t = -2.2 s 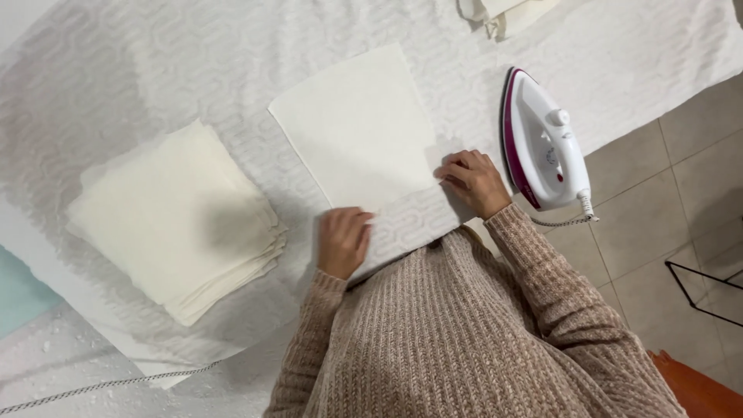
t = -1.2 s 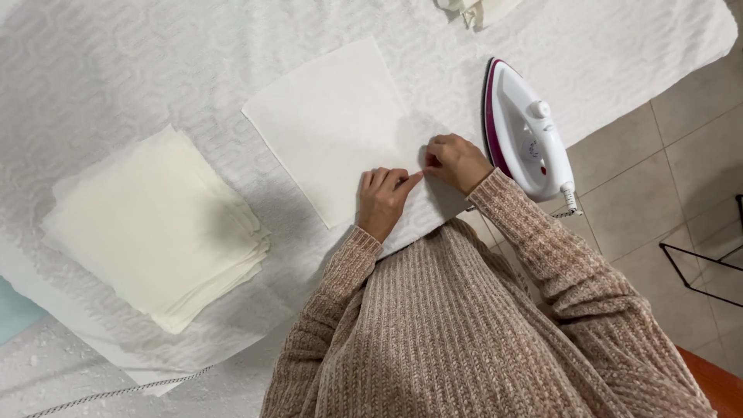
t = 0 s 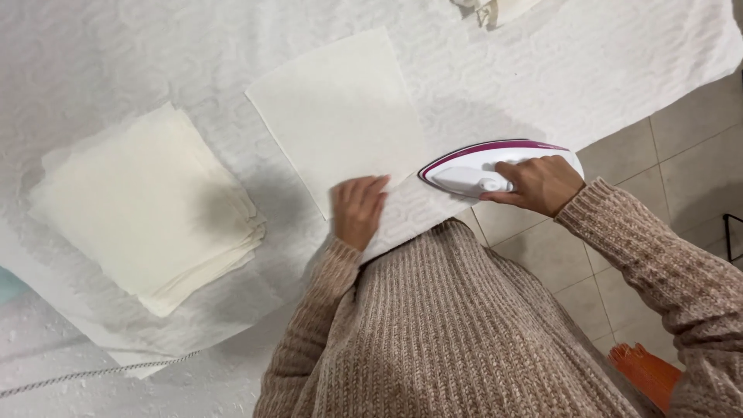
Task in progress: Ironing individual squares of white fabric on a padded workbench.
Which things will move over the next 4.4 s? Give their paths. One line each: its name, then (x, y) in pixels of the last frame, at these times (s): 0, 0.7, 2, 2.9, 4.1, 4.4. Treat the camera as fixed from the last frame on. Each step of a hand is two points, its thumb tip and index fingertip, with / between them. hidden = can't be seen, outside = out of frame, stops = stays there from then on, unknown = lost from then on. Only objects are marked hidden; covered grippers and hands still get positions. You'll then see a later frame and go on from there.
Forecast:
white and magenta iron: (502, 172) (488, 174) (425, 183) (401, 197) (517, 168) (411, 208)
left hand: (386, 191)/(387, 177) (331, 213)/(329, 210) (328, 212)/(322, 214) (334, 232)/(337, 228) (342, 235)/(348, 222) (336, 235)/(339, 221)
right hand: (485, 197)/(502, 178) (478, 195)/(498, 175) (421, 207)/(443, 188) (397, 215)/(417, 197) (519, 182)/(537, 169) (419, 221)/(435, 208)

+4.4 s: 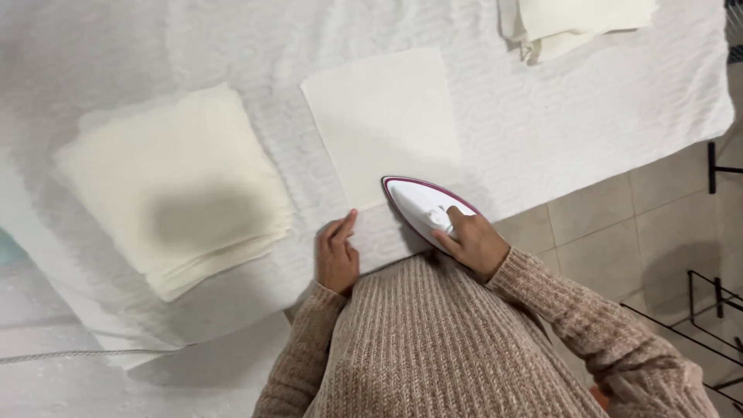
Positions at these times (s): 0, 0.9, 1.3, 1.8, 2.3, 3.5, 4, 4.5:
white and magenta iron: (435, 214) (390, 198) (417, 205) (484, 191) (553, 148) (561, 149) stops
white fabric square: (385, 125) (385, 125) (385, 125) (385, 125) (385, 125) (422, 118) (387, 113) (386, 122)
left hand: (347, 234)/(354, 220) (327, 237)/(336, 232) (369, 224)/(378, 200) (378, 224)/(381, 198) (393, 85)/(381, 37) (371, 181)/(368, 171) (349, 181)/(347, 174) (351, 195)/(348, 190)
right hand: (432, 230)/(447, 220) (380, 203)/(404, 205) (412, 212)/(435, 215) (477, 190)/(499, 196) (545, 145)/(574, 138) (374, 49)/(362, 33) (452, 117)/(462, 89) (451, 163)/(463, 159)

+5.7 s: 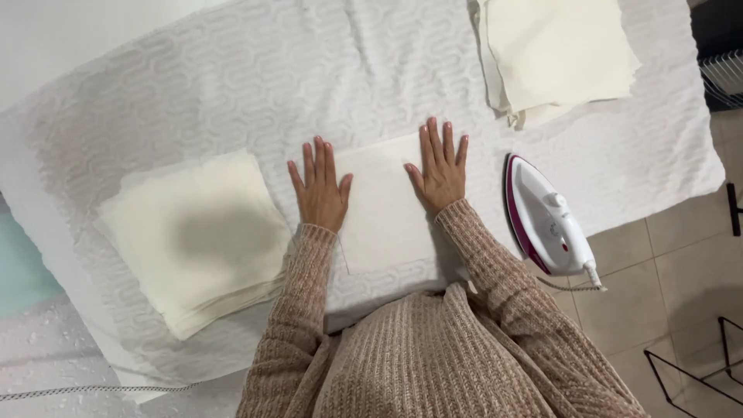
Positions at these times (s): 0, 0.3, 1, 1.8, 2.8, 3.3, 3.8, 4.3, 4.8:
white and magenta iron: (547, 217) (547, 217) (547, 217) (547, 217) (519, 265) (505, 259) (505, 261) (505, 259) (497, 258)
left hand: (351, 173)/(329, 142) (370, 248)/(372, 231) (441, 262)/(442, 250) (435, 253)/(444, 250) (435, 251)/(442, 247) (403, 258)/(407, 252) (354, 274)/(352, 273) (415, 268)/(412, 258) (417, 255)/(409, 256)
right hand: (403, 161)/(422, 125) (441, 224)/(437, 209) (454, 250)/(451, 248) (446, 249)/(450, 239) (503, 283)/(525, 271) (489, 278)/(510, 265) (491, 278)/(513, 265) (491, 275)/(512, 261) (482, 278)/(503, 263)

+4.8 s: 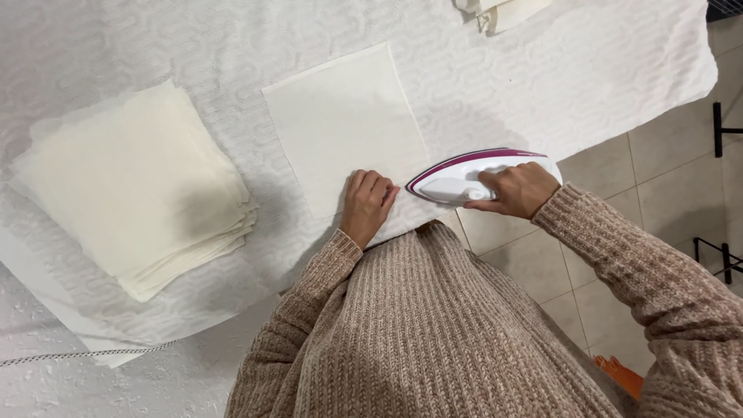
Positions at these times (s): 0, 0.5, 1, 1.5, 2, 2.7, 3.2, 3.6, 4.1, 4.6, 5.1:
white and magenta iron: (483, 179) (475, 180) (474, 182) (462, 185) (453, 186) (450, 188) (442, 187) (437, 187) (433, 188) (432, 189) (423, 189)
left hand: (397, 185)/(388, 187) (386, 191)/(383, 189) (383, 191)/(376, 194) (379, 195)/(371, 196) (370, 199)/(365, 200) (368, 199)/(360, 201) (352, 203)/(345, 206) (349, 203)/(340, 208) (344, 205)/(341, 204) (348, 204)/(340, 208) (335, 207)/(332, 204)
right hand: (468, 203)/(490, 186) (459, 204)/(482, 187) (461, 205)/(482, 187) (446, 209)/(469, 194) (439, 213)/(460, 196) (436, 212)/(458, 199) (427, 212)/(446, 193) (423, 213)/(442, 194) (420, 212)/(439, 195) (420, 214)/(439, 197) (411, 215)/(428, 196)

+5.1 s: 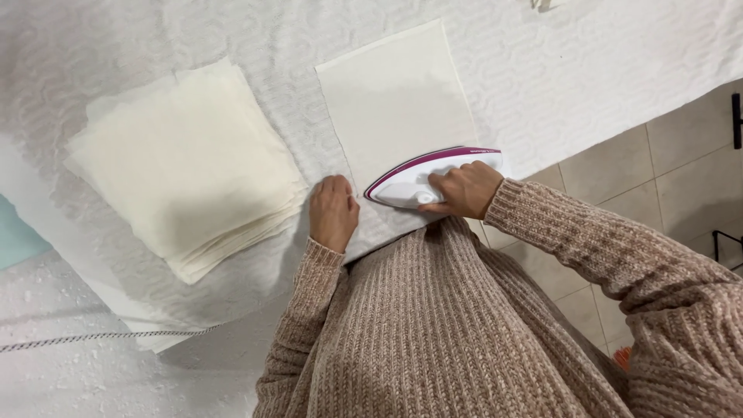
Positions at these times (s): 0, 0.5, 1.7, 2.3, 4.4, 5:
white and magenta iron: (437, 179) (432, 186) (552, 135) (600, 119) stops
white fabric square: (398, 103) (398, 103) (398, 103) (401, 95) outside outside
left hand: (348, 198)/(344, 196) (371, 219)/(369, 196) (386, 198)/(383, 170) (420, 27)/(421, 8) (262, 201)/(257, 188) (238, 192)/(240, 185)
right hand: (424, 205)/(442, 186) (417, 212)/(433, 189) (548, 140)/(573, 135) (489, 84)/(506, 47) outside/(284, 391) (255, 184)/(257, 179)

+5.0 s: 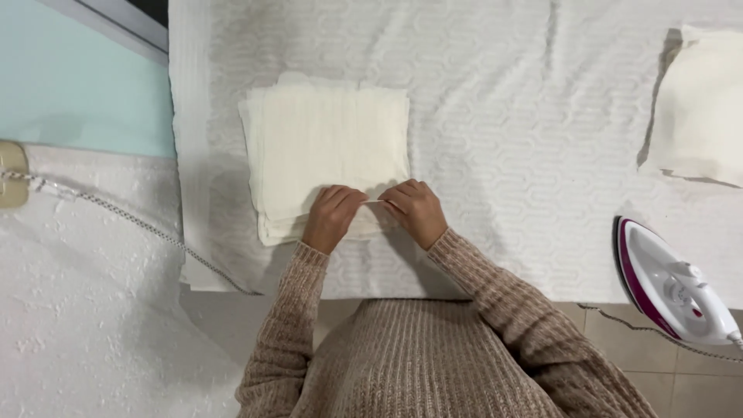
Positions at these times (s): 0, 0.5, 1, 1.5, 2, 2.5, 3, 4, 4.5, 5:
white and magenta iron: (673, 283) (673, 283) (673, 283) (673, 283) (673, 283) (673, 283) (673, 283) (673, 283) (644, 295) (549, 187)
white fabric square: (332, 146) (473, 169) (597, 196) (517, 194) (506, 203) (505, 197) (484, 203) (492, 201) stops
left hand: (363, 200)/(367, 196) (407, 157)/(419, 152) (543, 138)/(555, 149) (476, 144)/(494, 133) (476, 144)/(478, 123) (481, 139)/(483, 127) (470, 150)/(461, 136) (483, 207)/(478, 176) (439, 235)/(444, 206) (415, 249)/(430, 230)
right hand: (382, 202)/(385, 199) (578, 152)/(573, 145) (609, 298)/(605, 290) (463, 253)/(467, 253) (472, 267)/(472, 256) (512, 226)/(526, 195) (541, 154)/(559, 141) (565, 225)/(595, 198) (656, 302)/(646, 303) (550, 176)/(552, 197)

